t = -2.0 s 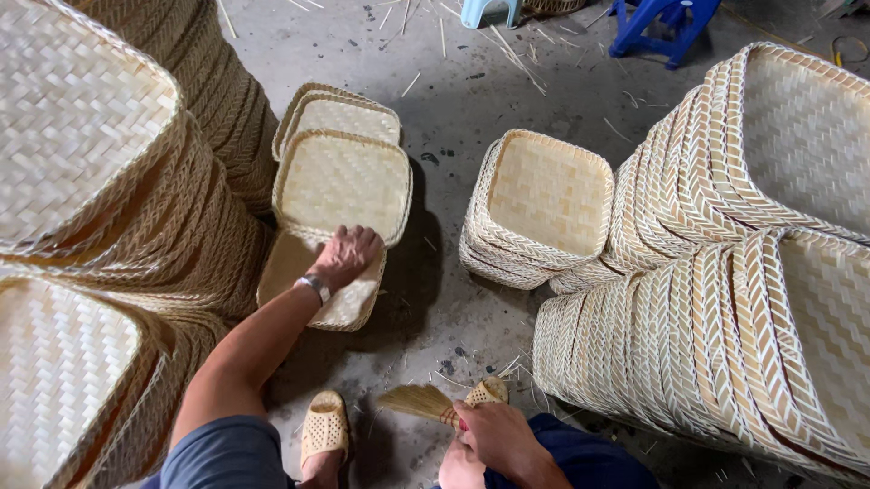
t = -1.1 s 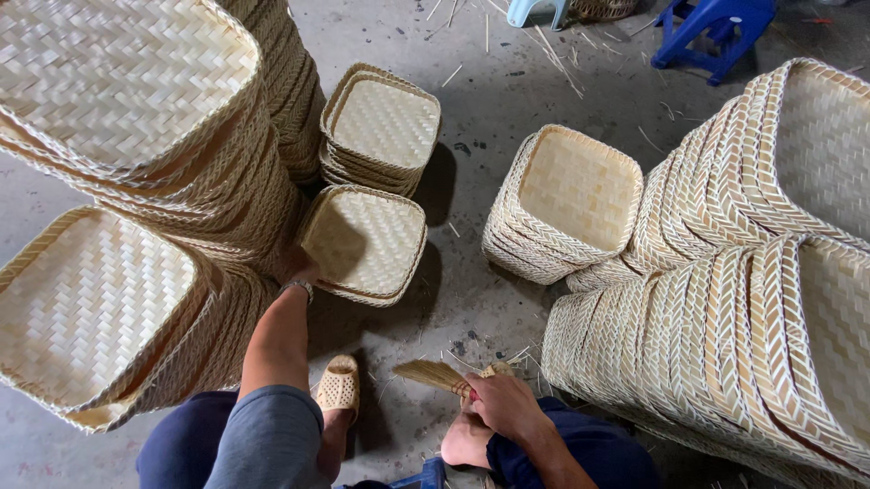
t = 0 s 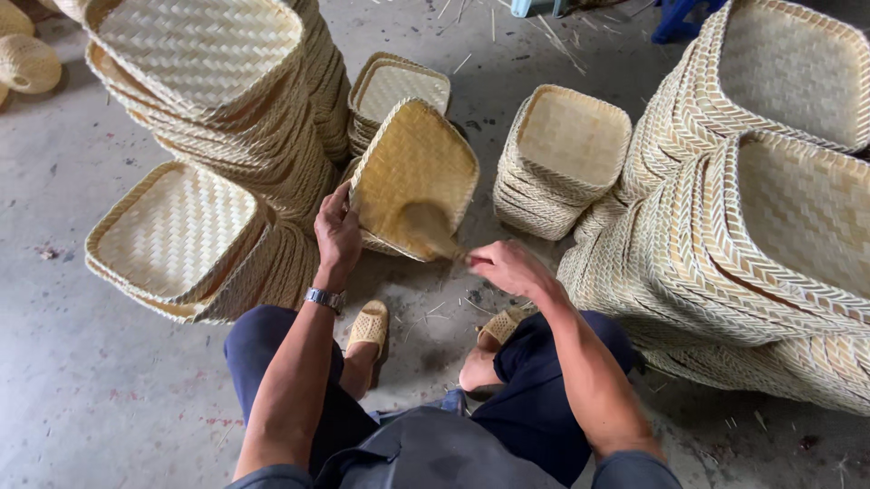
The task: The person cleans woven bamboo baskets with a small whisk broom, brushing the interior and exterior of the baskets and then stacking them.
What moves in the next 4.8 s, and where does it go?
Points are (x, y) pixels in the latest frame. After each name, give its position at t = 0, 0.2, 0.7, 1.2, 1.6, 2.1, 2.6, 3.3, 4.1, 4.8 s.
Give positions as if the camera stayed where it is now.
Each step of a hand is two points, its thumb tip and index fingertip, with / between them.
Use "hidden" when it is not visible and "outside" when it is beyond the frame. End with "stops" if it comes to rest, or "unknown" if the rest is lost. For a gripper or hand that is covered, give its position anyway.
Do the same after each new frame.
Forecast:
straw whisk broom with red handle: (438, 236) (446, 156) (466, 208) (572, 154) (567, 197) (451, 250) (527, 247) (440, 285) (502, 290) (478, 261)
small square woven bamboo basket: (415, 177) (415, 192) (417, 168) (446, 228) (462, 262) (449, 254) (440, 240) (418, 201) (465, 154) (583, 108)
left hand: (355, 205)/(347, 183) (358, 216)/(351, 198) (348, 212)/(340, 189) (365, 236)/(367, 215) (385, 236)/(372, 214) (435, 260)/(437, 248) (405, 247)/(405, 220) (392, 216)/(391, 205) (467, 204)/(472, 197) (561, 153)/(572, 155)
right hand: (479, 254)/(474, 246) (469, 219)/(463, 201) (488, 253)/(488, 252) (552, 226)/(574, 229) (526, 267)/(541, 260) (466, 312)/(481, 285) (541, 283)/(538, 276) (473, 319)/(456, 313) (527, 310)/(534, 313) (489, 284)/(497, 281)

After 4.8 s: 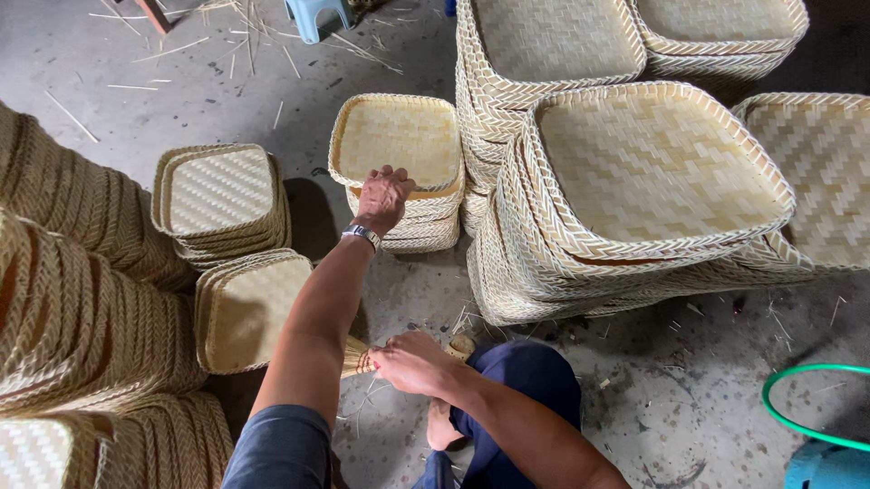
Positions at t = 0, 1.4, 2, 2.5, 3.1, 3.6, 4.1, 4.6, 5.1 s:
straw whisk broom with red handle: (357, 359) (364, 375) (306, 295) (344, 316) (362, 325) (386, 288) (361, 315) (342, 423) (305, 409)
small square woven bamboo basket: (397, 141) (400, 163) stops
small square woven bamboo basket: (256, 312) (255, 325) (239, 360) (232, 378) (230, 367) (329, 373) (336, 384) (282, 362) (310, 360)
left hand: (398, 195)/(409, 191) (286, 366)/(283, 361) (176, 406)/(190, 398) (142, 445)/(161, 417) (198, 426)/(204, 411) (367, 464)/(357, 432) (251, 417)/(270, 402) (211, 429)/(219, 405) (259, 407)/(258, 384)
right hand: (380, 377)/(388, 367) (392, 379)/(396, 373) (355, 325)/(348, 315) (401, 348)/(394, 331) (386, 384)/(379, 379) (392, 376)/(411, 365) (399, 372)/(413, 339) (383, 422)/(374, 422) (351, 418)/(341, 405)

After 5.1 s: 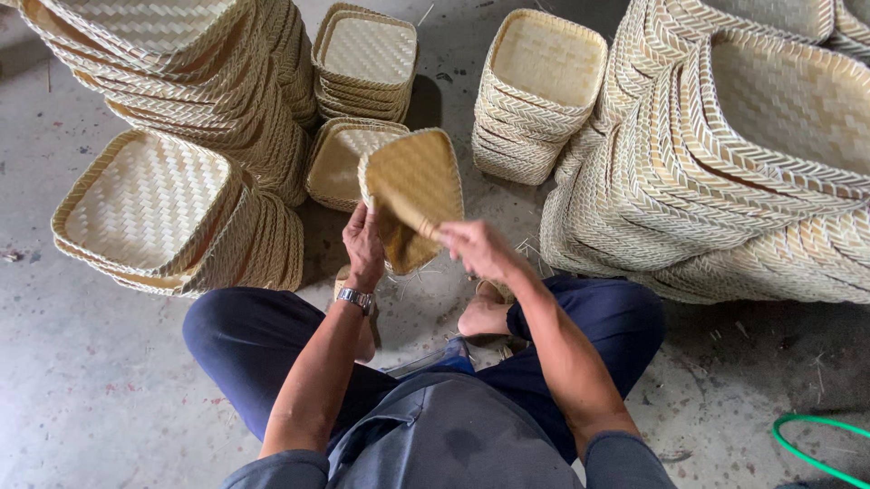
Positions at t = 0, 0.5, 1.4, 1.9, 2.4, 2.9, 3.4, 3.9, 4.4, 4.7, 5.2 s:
straw whisk broom with red handle: (412, 217) (507, 134) (581, 144) (624, 101) (631, 17) (614, 39) (548, 75) (540, 118) (537, 104) (526, 108) (509, 147)
small square woven bamboo basket: (412, 198) (421, 177) (346, 62) (381, 56) (420, 67) (474, 90) (471, 190) (499, 47) (536, 53) (540, 67) (546, 65)
left hand: (369, 208)/(371, 195) (355, 205)/(363, 197) (273, 111)/(291, 89) (295, 94)/(311, 72) (334, 96)/(352, 78) (391, 140)/(391, 118) (398, 206)/(394, 205) (430, 64)/(419, 69) (468, 47)/(462, 50) (477, 58)/(471, 60) (407, 135)/(390, 125)
right hand: (446, 238)/(437, 231) (523, 202)/(525, 189) (536, 230)/(546, 225) (551, 186)/(561, 185) (583, 61)/(582, 60) (563, 84)/(580, 90) (543, 159)/(552, 161) (529, 183)/(538, 189) (541, 173)/(554, 163) (537, 173)/(548, 163) (526, 200)/(537, 176)

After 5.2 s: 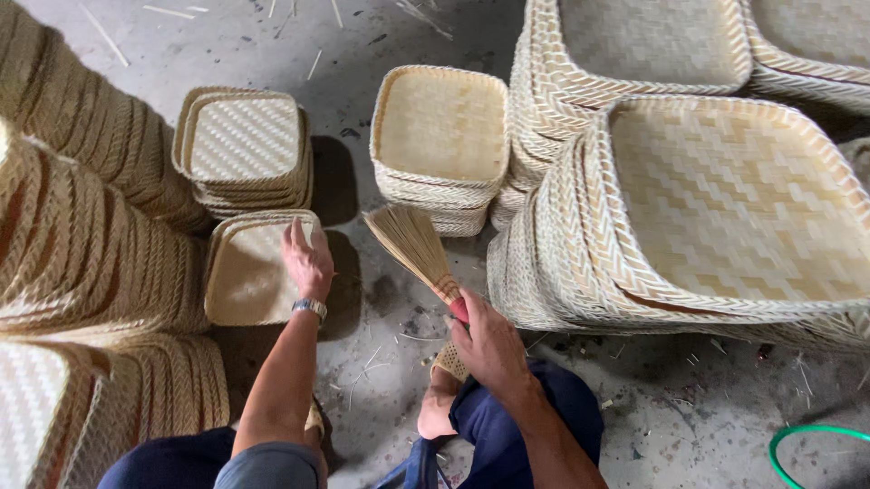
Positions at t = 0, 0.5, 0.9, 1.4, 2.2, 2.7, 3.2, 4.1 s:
straw whisk broom with red handle: (421, 258) (379, 301) (372, 305) (336, 261) (303, 375) (436, 254) (324, 356) (280, 394)
small square woven bamboo basket: (261, 270) (273, 266) (269, 272) (326, 317) (329, 320) (339, 372) (324, 369) (295, 342)
left hand: (317, 229)/(295, 220) (279, 311)/(252, 314) (256, 308)/(260, 308) (275, 350)/(266, 327) (268, 373)/(256, 342) (240, 397)/(240, 361) (323, 363)/(335, 347) (269, 401)/(273, 381)
right hand: (454, 321)/(463, 286) (419, 343)/(425, 313) (414, 345)/(418, 316) (377, 313)/(378, 302) (356, 388)/(345, 367) (427, 348)/(433, 326) (360, 434)/(382, 407) (370, 438)/(359, 427)

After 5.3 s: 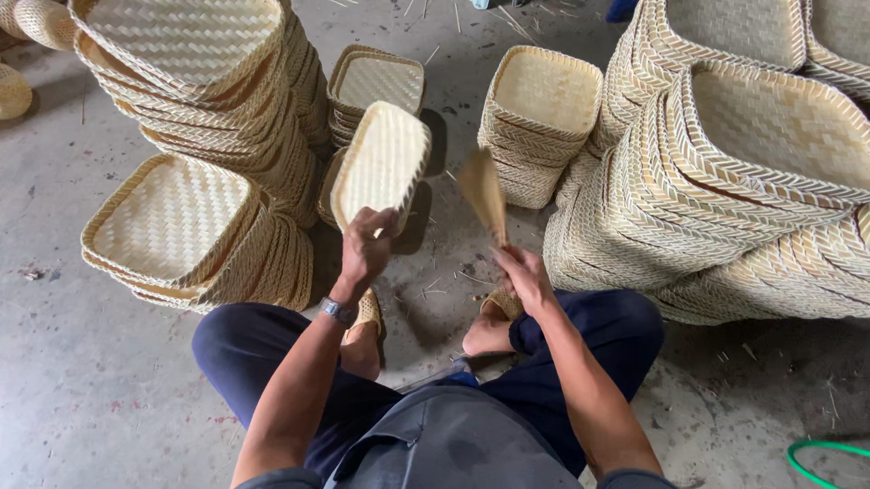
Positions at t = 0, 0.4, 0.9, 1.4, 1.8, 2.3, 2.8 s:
straw whisk broom with red handle: (488, 201) (540, 132) (533, 115) (512, 177) (445, 237) (450, 234) (465, 231)
small square woven bamboo basket: (381, 167) (424, 187) (460, 229) (449, 82) (528, 39) (534, 74) (527, 74)
left hand: (396, 222)/(395, 207) (450, 264)/(455, 233) (389, 260)/(389, 255) (389, 127)/(386, 124) (463, 57)/(462, 65) (473, 71)/(467, 79) (376, 144)/(361, 141)
right hand: (493, 254)/(496, 259) (493, 198)/(506, 202) (524, 188)/(534, 190) (518, 221)/(531, 232) (476, 265)/(490, 265) (477, 263)/(489, 262) (487, 267)/(493, 268)

